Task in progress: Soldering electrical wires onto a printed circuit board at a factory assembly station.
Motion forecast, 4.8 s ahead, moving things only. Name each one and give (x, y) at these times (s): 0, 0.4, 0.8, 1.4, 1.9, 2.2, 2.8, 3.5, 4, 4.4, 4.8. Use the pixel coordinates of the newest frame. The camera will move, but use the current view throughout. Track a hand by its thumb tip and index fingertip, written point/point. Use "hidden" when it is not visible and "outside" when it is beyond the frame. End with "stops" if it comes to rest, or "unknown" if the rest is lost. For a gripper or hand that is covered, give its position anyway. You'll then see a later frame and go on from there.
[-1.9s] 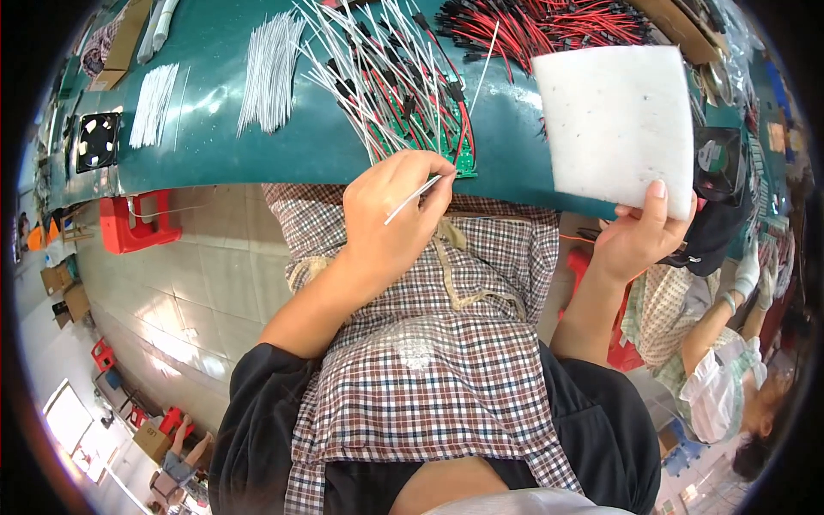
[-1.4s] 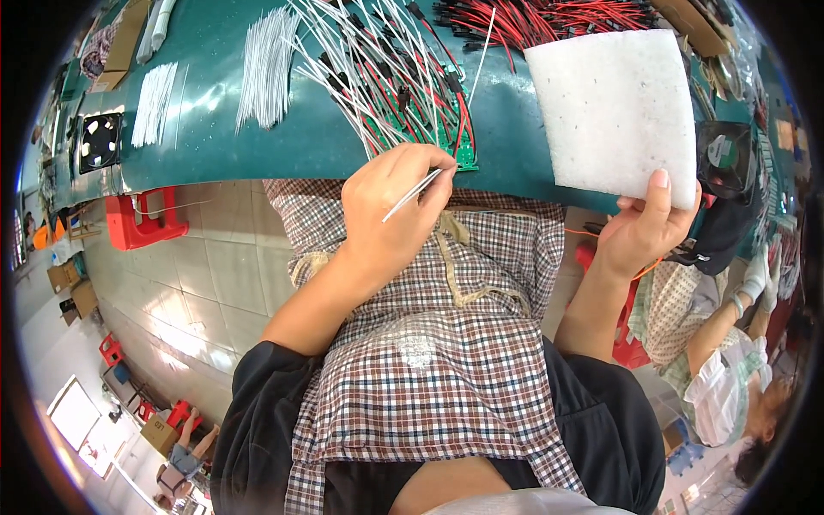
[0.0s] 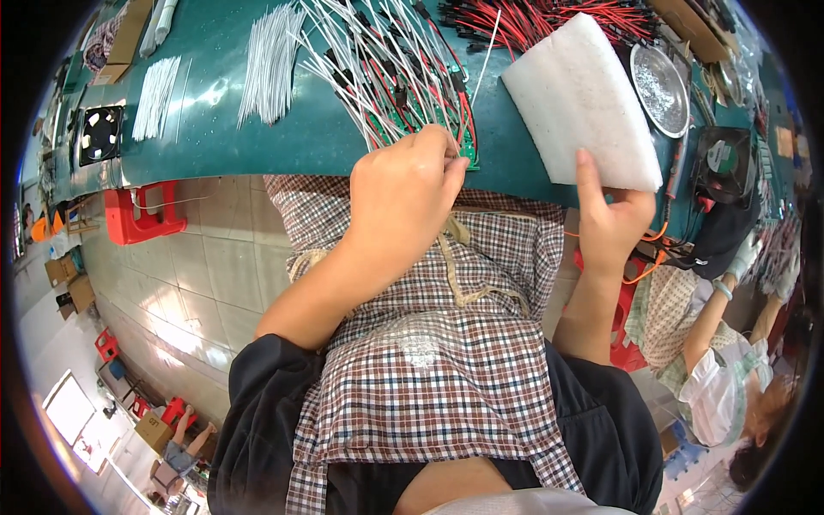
white foam pad: (582, 106) (584, 103) (480, 71) (522, 72) (693, 103) (536, 157) (467, 135) (424, 90) (414, 86) (387, 62) (318, 94)
green circuit board panel with wires: (430, 118) (430, 118) (430, 118) (430, 118) (430, 118) (430, 118) (430, 118) (452, 147) (467, 168) (433, 197) (355, 95)
left hand: (458, 163)/(447, 157) (458, 157)/(443, 159) (448, 187)/(432, 188) (356, 137)/(349, 119) (381, 102)/(368, 79) (386, 103)/(376, 91) (333, 116)/(328, 84) (490, 170)/(474, 88) (491, 179)/(490, 97) (513, 216)/(449, 66) (385, 127)/(364, 82)
right hand: (586, 151)/(609, 139) (569, 153)/(586, 138) (494, 143)/(512, 91) (524, 132)/(549, 101) (684, 147)/(687, 125) (570, 168)/(576, 116) (507, 150)/(517, 96) (477, 102)/(513, 81) (478, 135)/(484, 83) (495, 203)/(520, 45) (373, 132)/(382, 43)

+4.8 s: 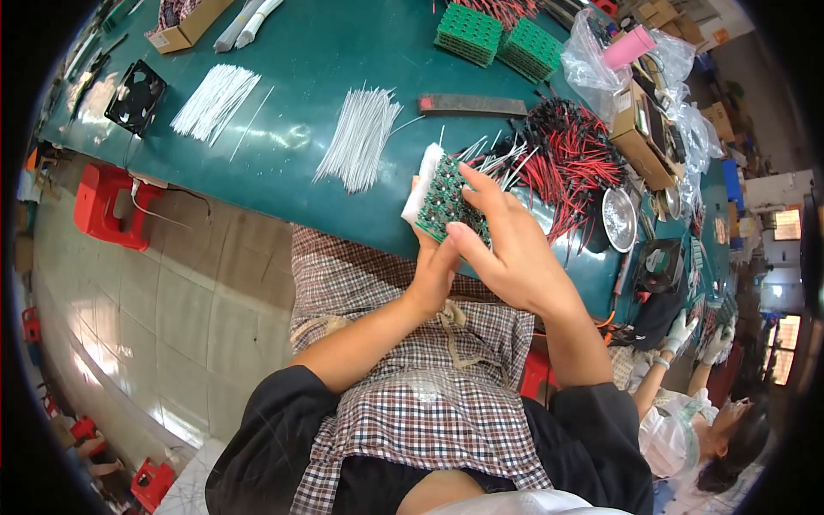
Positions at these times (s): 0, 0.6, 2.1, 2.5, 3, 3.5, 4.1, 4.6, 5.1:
green circuit board panel with wires: (453, 200) (430, 198) (447, 217) (451, 218) (449, 226) (441, 223) stops
dark metal bar with red end: (472, 104) (472, 104) (483, 174) (486, 156) stops
left hand: (457, 228)/(425, 183) (452, 267)/(449, 232) (447, 265)/(449, 236) (449, 254)/(451, 227) (454, 265)/(455, 239) (448, 312)/(467, 301) (123, 267)/(124, 262) (444, 330)/(440, 315) (448, 337)/(438, 327)
right hand: (460, 230)/(475, 168) (438, 233)/(430, 183) (492, 181)/(467, 176) (486, 299)/(474, 285) (467, 308)/(470, 311) (473, 328)/(453, 298) (457, 351)/(444, 350) (452, 321)/(453, 315) (475, 338)/(480, 334)

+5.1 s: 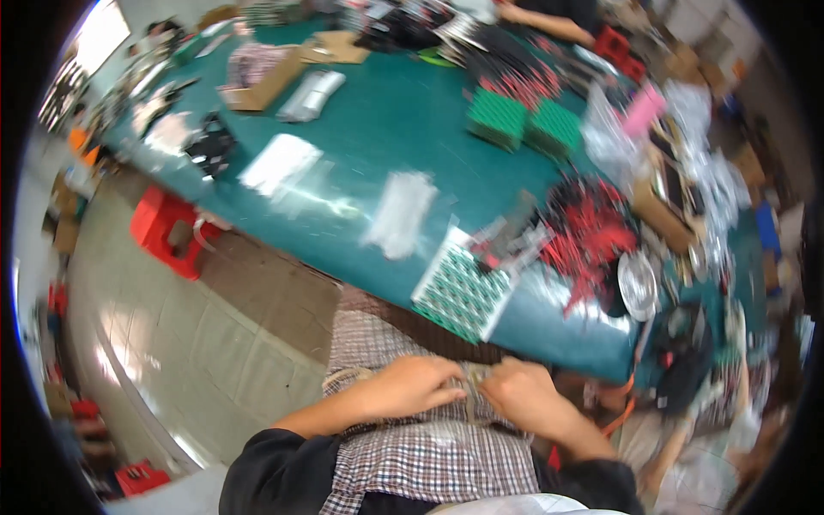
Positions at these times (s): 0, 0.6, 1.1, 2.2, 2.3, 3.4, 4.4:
grey and red soldering iron: (640, 345) (642, 335) (654, 328) (652, 314) (642, 316) (552, 348) (556, 336)
thin solder wire: hidden (458, 371) hidden (466, 340) (465, 340) (471, 342) (477, 330)
left hand: (462, 391)/(455, 384) (444, 376)/(434, 372) (445, 370)/(440, 365) (450, 354)/(452, 348) (450, 355)/(452, 349) (461, 355)/(460, 351) (467, 342)/(465, 339)
right hand: (489, 396)/(494, 393) (652, 339)/(651, 324) (657, 334)/(655, 314) (656, 305)/(657, 296) (643, 309)/(646, 299) (526, 359)/(532, 344) (530, 337)/(539, 328)

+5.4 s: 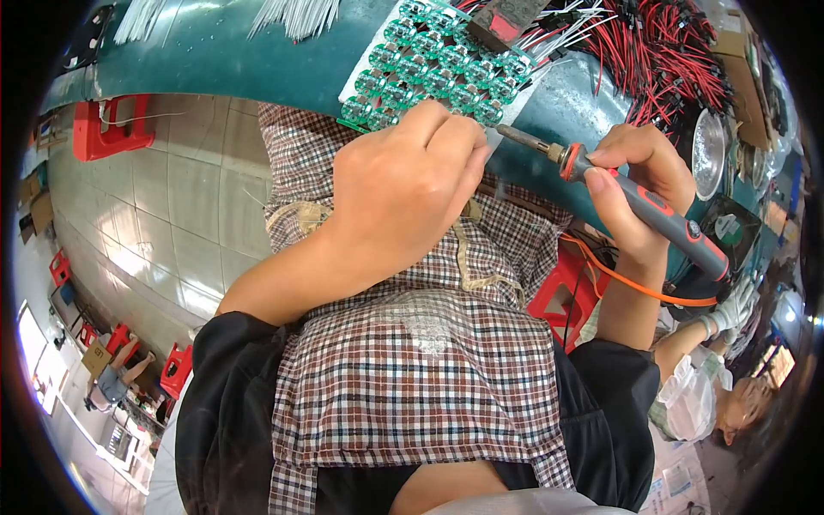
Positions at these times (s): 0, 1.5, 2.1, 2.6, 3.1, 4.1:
grey and red soldering iron: (639, 203) (672, 161) (697, 175) (660, 154) (659, 147) (651, 169)
thin solder wire: (491, 131) (516, 97) hidden hidden hidden hidden
left hand: (466, 150)/(465, 147) (487, 111)/(492, 107) (487, 123)/(485, 115) (471, 104)/(473, 96) (476, 100)/(473, 93) (455, 126)/(457, 119)
right hand: (583, 172)/(600, 161) (628, 132)/(640, 125) (652, 143)/(665, 136) (598, 117)/(617, 109) (603, 115)/(617, 105) (590, 141)/(608, 131)

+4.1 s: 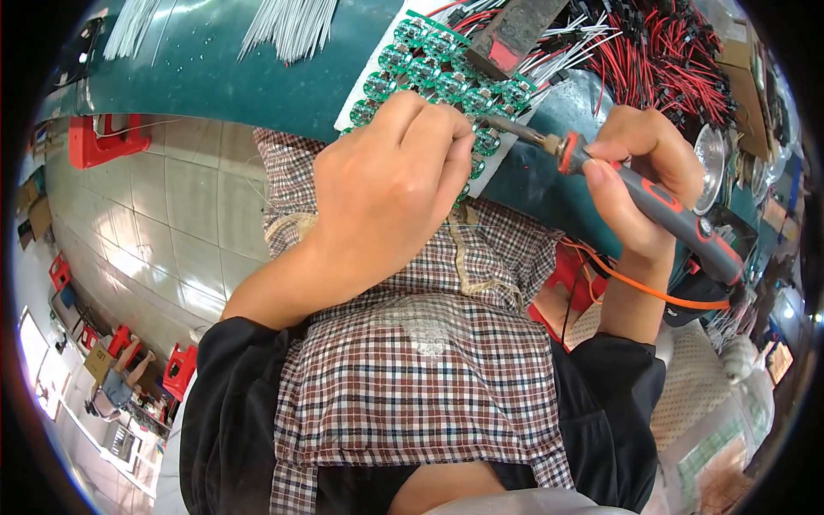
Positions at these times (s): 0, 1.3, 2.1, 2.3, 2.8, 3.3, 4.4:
grey and red soldering iron: (646, 197) (622, 230) (606, 242) (602, 239) (606, 263) (602, 265) (584, 256)
thin solder wire: hidden hidden hidden hidden (438, 195) (440, 193) (419, 181)
left hand: (450, 147)/(452, 142) (440, 166)/(445, 166) (425, 188)/(424, 186) (426, 187)/(425, 185) (413, 204)/(412, 203) (416, 204)/(415, 203) (403, 199)/(400, 198)
right hand: (586, 167)/(605, 157) (561, 198)/(582, 188) (549, 214)/(569, 204) (540, 213)/(561, 201) (546, 229)/(563, 221) (541, 230)/(561, 226) (525, 221)/(546, 215)

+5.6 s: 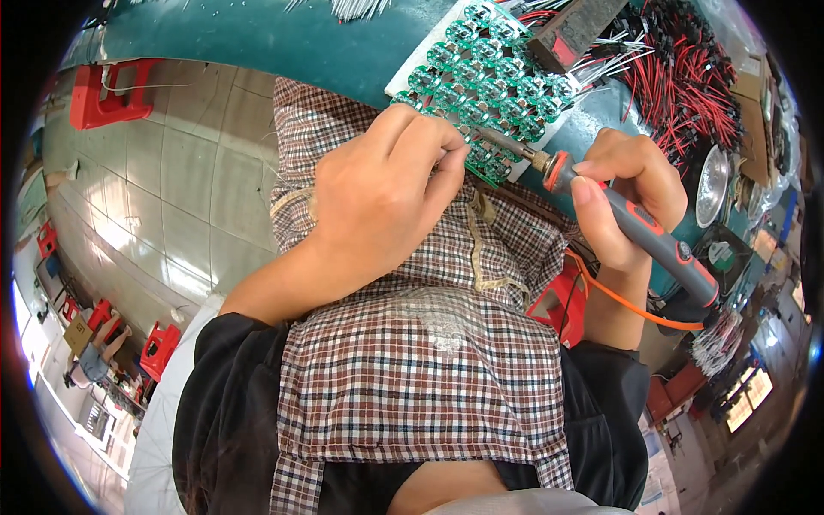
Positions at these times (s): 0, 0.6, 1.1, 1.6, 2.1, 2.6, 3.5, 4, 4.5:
grey and red soldering iron: (628, 216) (652, 204) (670, 201) (653, 196) (672, 190) (662, 176) (673, 194) (668, 178) (665, 186)
left hand: (446, 155)/(445, 152) (463, 129)/(465, 129) (465, 133)/(465, 126) (457, 121)/(461, 118) (474, 111)/(482, 107) (477, 107)/(482, 102) (484, 92)/(492, 89) (498, 84)/(496, 78) (475, 80)/(476, 77)
right hand: (566, 182)/(588, 173) (599, 162)/(618, 159) (621, 155)/(639, 155) (596, 157)/(616, 151) (625, 147)/(642, 149) (607, 139)/(626, 135) (638, 141)/(652, 149) (618, 128)/(636, 129) (612, 159)/(641, 136)

